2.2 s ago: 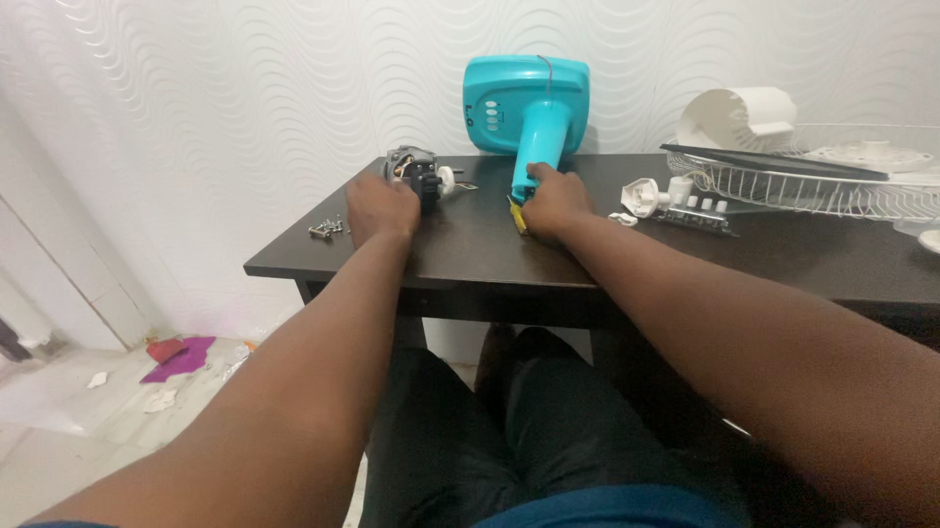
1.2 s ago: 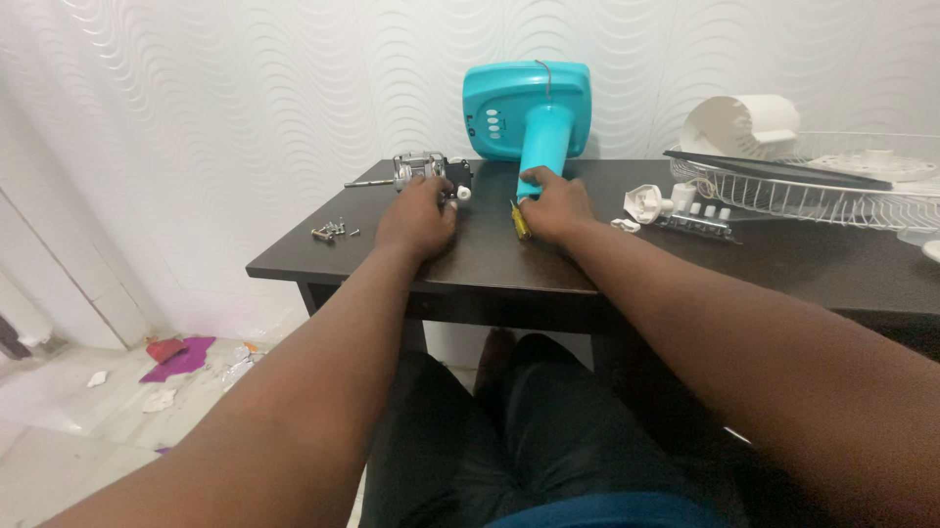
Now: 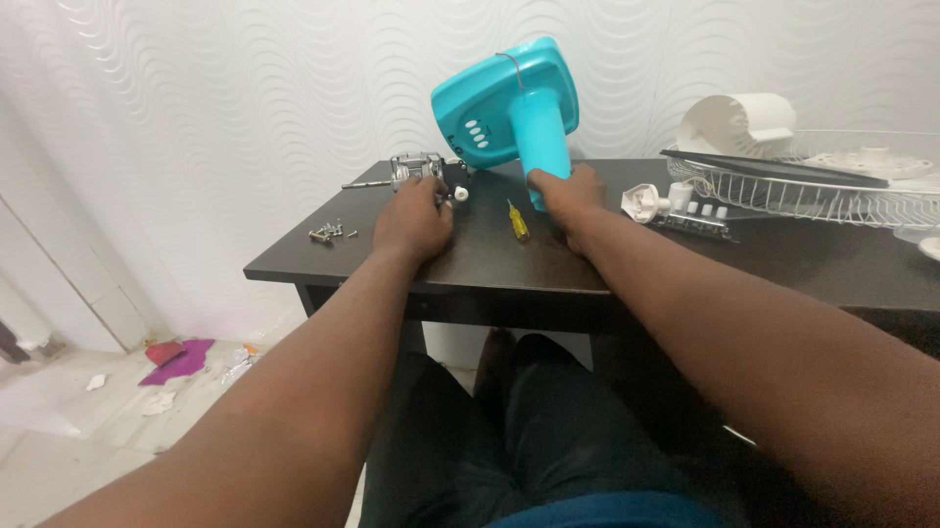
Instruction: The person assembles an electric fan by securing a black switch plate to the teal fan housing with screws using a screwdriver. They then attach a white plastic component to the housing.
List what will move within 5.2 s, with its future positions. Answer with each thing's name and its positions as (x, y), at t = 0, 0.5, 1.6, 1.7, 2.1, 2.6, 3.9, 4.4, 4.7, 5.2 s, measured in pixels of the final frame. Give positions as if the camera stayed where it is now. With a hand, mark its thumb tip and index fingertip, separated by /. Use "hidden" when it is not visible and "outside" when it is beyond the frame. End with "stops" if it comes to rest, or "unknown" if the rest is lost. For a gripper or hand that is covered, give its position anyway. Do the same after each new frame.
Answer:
teal fan housing: (514, 111) (527, 50) (474, 94) (474, 96) (474, 117) (468, 134) (475, 145) stops
left hand: (447, 206)/(443, 191) (444, 205)/(439, 186) (408, 169)/(402, 145) (437, 171)/(424, 155) (495, 213)/(481, 196) (484, 223)/(474, 208) (472, 205)/(480, 187) (458, 199)/(460, 184) (447, 193)/(449, 176) (452, 193)/(454, 179)
right hand: (531, 178)/(556, 179) (534, 165)/(577, 140) (540, 185)/(564, 138) (542, 186)/(567, 140) (581, 127)/(561, 141) (542, 158)/(553, 155) (503, 206)/(509, 201) (517, 187)/(525, 186) (531, 181)/(538, 182) (549, 181)/(556, 183)

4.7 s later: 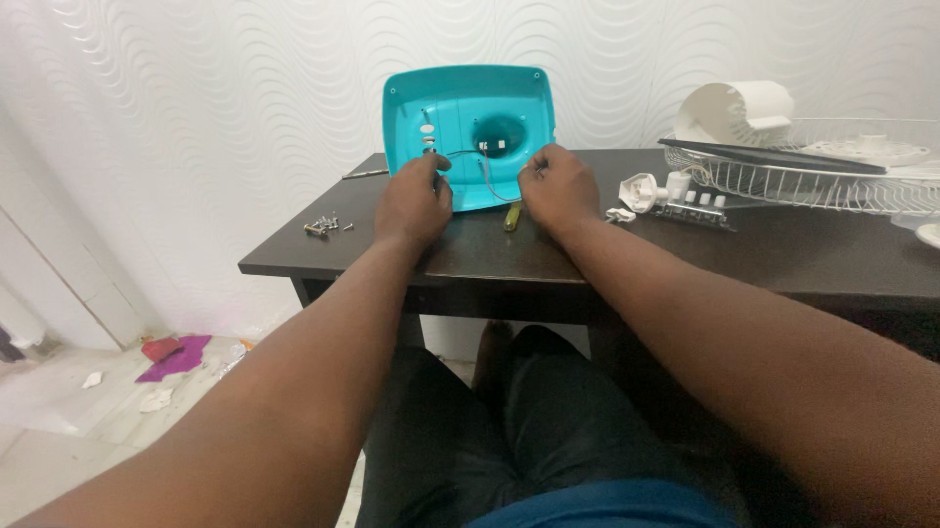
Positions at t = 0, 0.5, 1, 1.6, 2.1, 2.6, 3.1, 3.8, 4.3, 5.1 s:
teal fan housing: (468, 136) (469, 136) (471, 135) (471, 135) (469, 136) (468, 136) (467, 136) (510, 137) (511, 139) (519, 144)
black switch plate with white buttons: (692, 214) (692, 214) (692, 214) (686, 210) (682, 206) (660, 210) (656, 211) (532, 198) (513, 200) (508, 157)
left hand: (442, 183)/(443, 166) (446, 182)/(448, 168) (450, 185)/(453, 171) (451, 190)/(454, 175) (451, 190)/(452, 176) (448, 189)/(449, 175) (404, 178)/(386, 146) (445, 186)/(428, 169) (446, 188)/(432, 170) (459, 198)/(459, 200)
right hand: (527, 170)/(534, 171) (545, 170)/(552, 172) (566, 202)/(576, 208) (641, 226)/(678, 205) (672, 227)/(736, 201) (673, 218)/(677, 247) (674, 216)/(674, 236) (546, 202)/(560, 197) (526, 197)/(537, 190) (506, 136)/(519, 148)

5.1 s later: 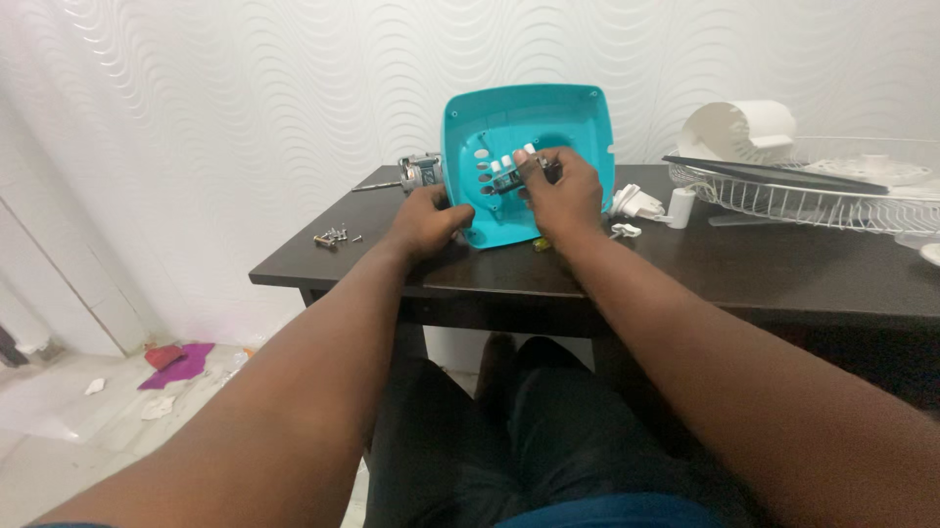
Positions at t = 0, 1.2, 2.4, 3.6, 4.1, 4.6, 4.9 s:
black switch plate with white buttons: (517, 175) (505, 161) (547, 168) (496, 164) stops
left hand: (467, 213)/(467, 215) (474, 217)/(475, 215) (474, 217)/(475, 215) (474, 216)/(473, 219) (494, 198)/(476, 211) stops
right hand: (515, 155)/(528, 166) (498, 190)/(516, 128) (541, 185)/(566, 165) (492, 190)/(510, 173) (503, 179)/(509, 172) (507, 202)/(508, 172) (507, 207)/(511, 177)

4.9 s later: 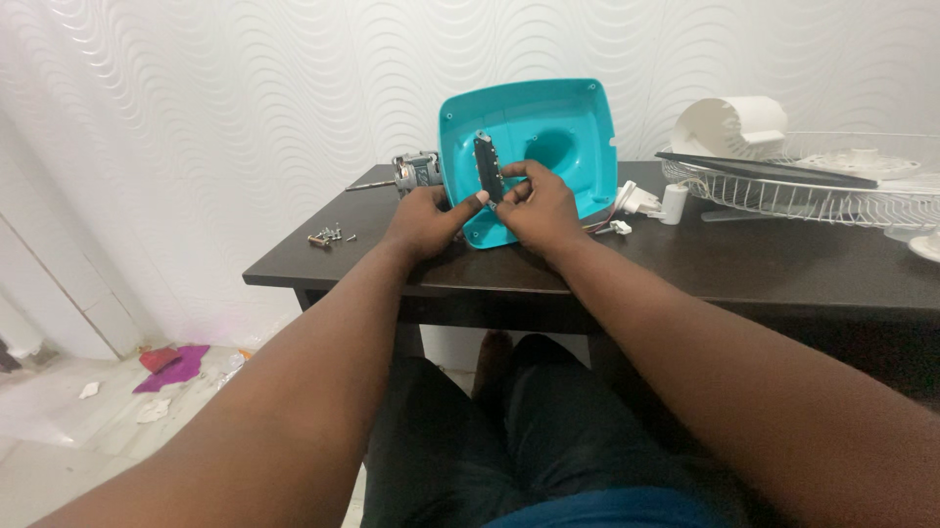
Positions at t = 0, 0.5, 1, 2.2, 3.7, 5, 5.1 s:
left hand: (485, 199)/(469, 214) (485, 201)/(465, 214) (483, 201)/(464, 220) (483, 201)/(467, 217) (479, 200)/(464, 218) (405, 154)/(429, 203) (401, 165)/(421, 206)
right hand: (501, 206)/(505, 176) (496, 207)/(503, 179) (498, 210)/(503, 180) (494, 214)/(499, 175) (487, 216)/(498, 144) (501, 207)/(511, 158) (502, 206)/(510, 159)

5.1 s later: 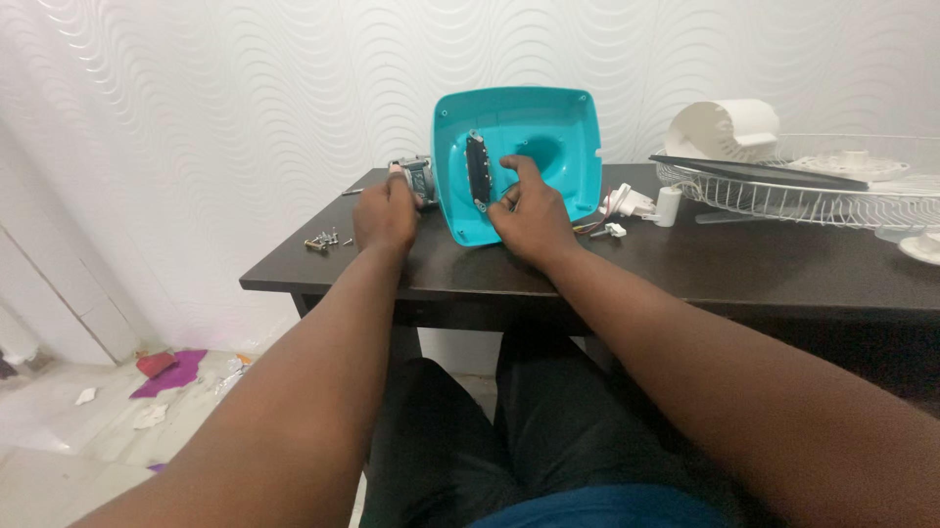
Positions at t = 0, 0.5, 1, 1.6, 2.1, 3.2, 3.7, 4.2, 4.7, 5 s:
small metal screw: hidden hidden hidden hidden hidden hidden hidden (349, 196) (474, 192) (472, 195)
left hand: (397, 167)/(417, 208) (418, 192)/(405, 211) (426, 214)/(412, 217) (285, 225)/(286, 216) (307, 238)/(304, 237) (327, 232)/(308, 242) (323, 222)/(314, 233) (347, 201)/(341, 209) (476, 195)/(465, 196) (472, 197)/(463, 201)
right hand: (498, 207)/(506, 161) (497, 213)/(500, 171) (500, 209)/(505, 170) (500, 210)/(504, 177) (501, 211)/(500, 191) (502, 209)/(500, 197) (502, 208)/(500, 196) (499, 203)/(503, 189) (472, 206)/(478, 195) (474, 206)/(476, 195)

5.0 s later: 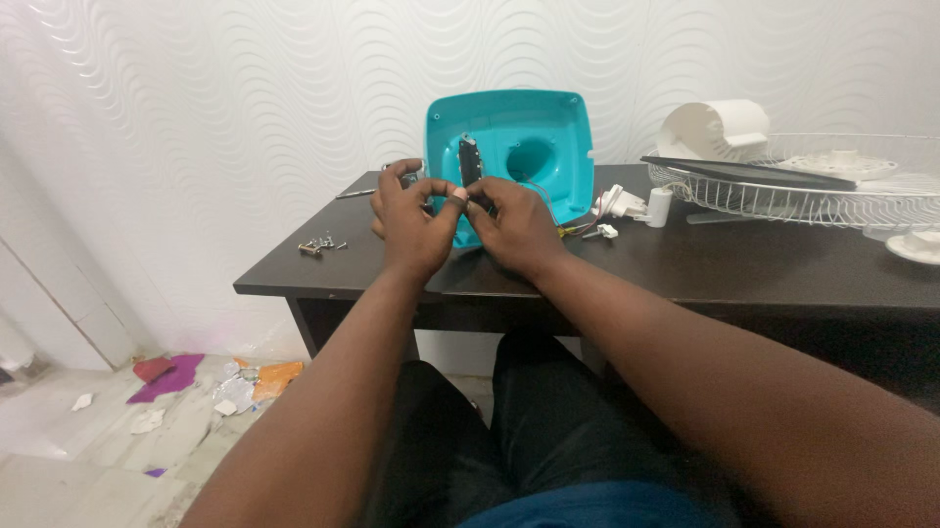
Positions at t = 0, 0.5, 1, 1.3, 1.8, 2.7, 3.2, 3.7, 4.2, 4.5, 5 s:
small metal screw: (464, 195) (466, 196) (478, 200) stops
left hand: (464, 198)/(455, 202) (461, 194)/(443, 181) (465, 207)/(443, 194) (466, 203)/(444, 191) (465, 204)/(444, 198) stops
right hand: (466, 207)/(468, 196) (469, 202)/(473, 199) (480, 199)/(490, 202) (483, 211)/(492, 205) (481, 214)/(488, 209) (478, 213)/(488, 210) (478, 213)/(488, 209) (475, 208)/(488, 207) (475, 212)/(481, 208) (480, 211)/(490, 207) (478, 213)/(490, 211)

